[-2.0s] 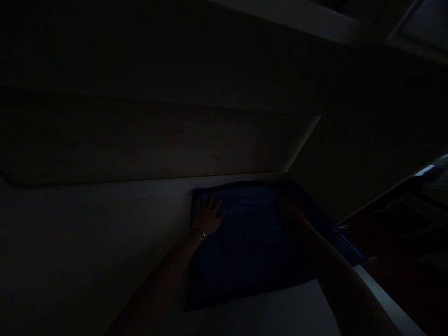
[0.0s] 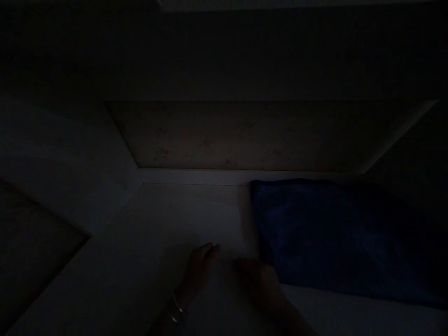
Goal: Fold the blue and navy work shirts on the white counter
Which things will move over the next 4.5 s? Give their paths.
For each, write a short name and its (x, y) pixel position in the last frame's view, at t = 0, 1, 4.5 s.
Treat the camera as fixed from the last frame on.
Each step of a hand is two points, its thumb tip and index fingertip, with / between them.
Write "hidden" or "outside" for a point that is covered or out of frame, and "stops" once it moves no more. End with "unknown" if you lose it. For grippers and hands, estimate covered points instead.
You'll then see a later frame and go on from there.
blue work shirt with thin stripes: (336, 238) (336, 238) outside
left hand: (220, 245)/(214, 260) (222, 247)/(215, 263) (262, 260)/(258, 258)
right hand: (241, 269)/(231, 265) (240, 270)/(232, 268) (381, 255)/(383, 257)

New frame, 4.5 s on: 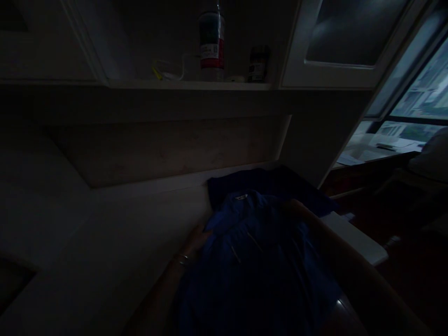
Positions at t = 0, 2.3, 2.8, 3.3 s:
blue work shirt with thin stripes: (255, 266) (128, 262) (124, 241) (124, 241)
left hand: (213, 230)/(212, 231) (33, 312)/(41, 294) unknown
right hand: (276, 204)/(278, 205) (163, 324)/(148, 317) unknown

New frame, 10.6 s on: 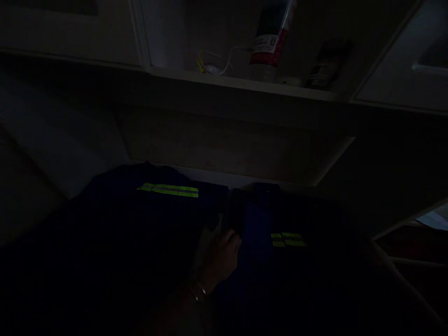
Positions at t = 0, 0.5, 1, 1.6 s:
navy work shirt with wide stripes: (287, 271) (232, 285) (98, 224) (137, 235)
left hand: (238, 240)/(241, 244) (173, 225)/(178, 221) outside (125, 199)/(130, 193)

